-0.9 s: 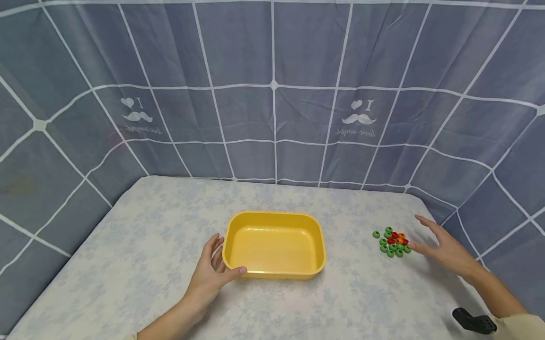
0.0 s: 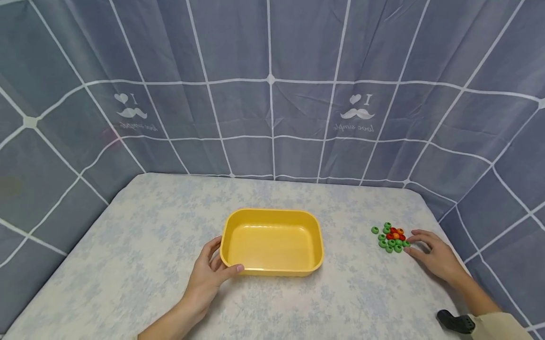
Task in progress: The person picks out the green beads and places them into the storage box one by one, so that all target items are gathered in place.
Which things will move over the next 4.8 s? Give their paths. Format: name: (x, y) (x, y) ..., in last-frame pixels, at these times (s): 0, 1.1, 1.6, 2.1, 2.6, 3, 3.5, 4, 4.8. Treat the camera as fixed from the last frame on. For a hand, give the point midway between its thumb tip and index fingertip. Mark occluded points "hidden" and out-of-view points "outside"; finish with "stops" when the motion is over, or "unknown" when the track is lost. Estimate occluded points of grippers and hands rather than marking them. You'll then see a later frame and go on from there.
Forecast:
green bead: (405, 244) (392, 230) (376, 225) (352, 218) (329, 209) (307, 208) (283, 207) (260, 209) (240, 230)
right hand: (403, 246) (388, 230) (372, 226) (350, 221) (327, 213) (305, 212) (282, 212) (260, 214) (254, 215)

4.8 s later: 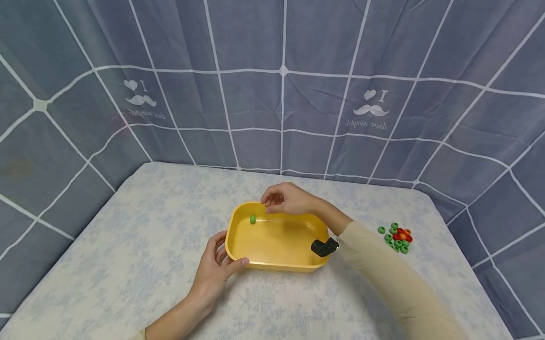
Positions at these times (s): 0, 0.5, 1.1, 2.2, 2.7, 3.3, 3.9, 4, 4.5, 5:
green bead: (394, 226) (394, 226) (394, 226) (394, 226) (394, 226) (396, 225) (394, 223) (394, 222) (382, 212) (363, 206)
right hand: (261, 209) (282, 205) (314, 204) (383, 213) (391, 219) (392, 224) (388, 225) (387, 223) (375, 214) (358, 208)

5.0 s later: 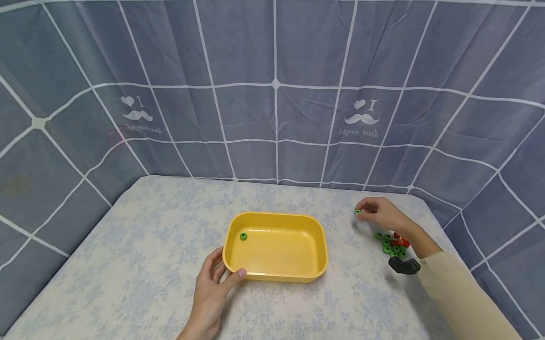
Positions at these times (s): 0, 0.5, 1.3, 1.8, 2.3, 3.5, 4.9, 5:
green bead: (358, 212) (331, 208) (292, 210) (271, 214) (253, 215) (279, 271) stops
right hand: (353, 214) (328, 212) (287, 215) (267, 218) (248, 219) (289, 214) (361, 218) (366, 218)

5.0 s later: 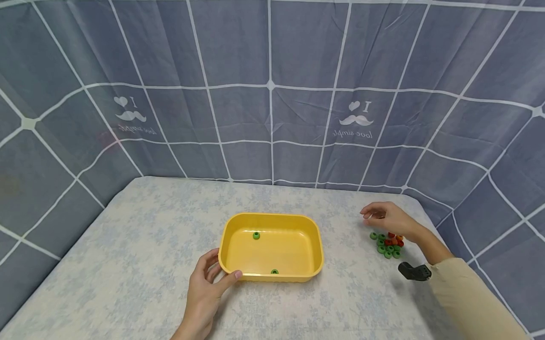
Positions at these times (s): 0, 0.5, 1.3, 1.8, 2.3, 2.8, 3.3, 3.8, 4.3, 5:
green bead: (374, 236) (374, 236) (373, 234) (369, 224) (354, 216) (335, 213) (314, 210) (291, 208) (268, 211) (244, 216)
right hand: (360, 218) (374, 227) (370, 234) (365, 225) (351, 220) (332, 217) (309, 215) (288, 213) (265, 215) (240, 220)

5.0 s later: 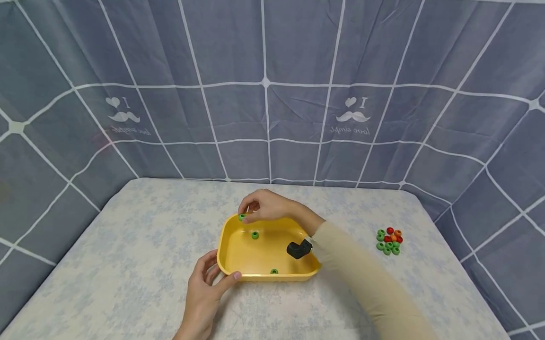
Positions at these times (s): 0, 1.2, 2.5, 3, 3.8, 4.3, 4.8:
green bead: (242, 216) (238, 239) stops
right hand: (238, 221) (274, 214) (339, 213) (359, 216) (376, 226) stops

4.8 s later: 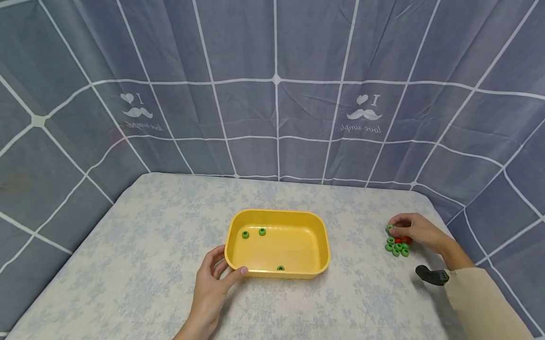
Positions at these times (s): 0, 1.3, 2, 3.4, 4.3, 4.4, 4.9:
green bead: (389, 228) (361, 215) (346, 213) (319, 211) (296, 206) (292, 206) (275, 206)
right hand: (386, 230) (357, 217) (343, 216) (316, 213) (294, 210) (290, 209) (272, 209)

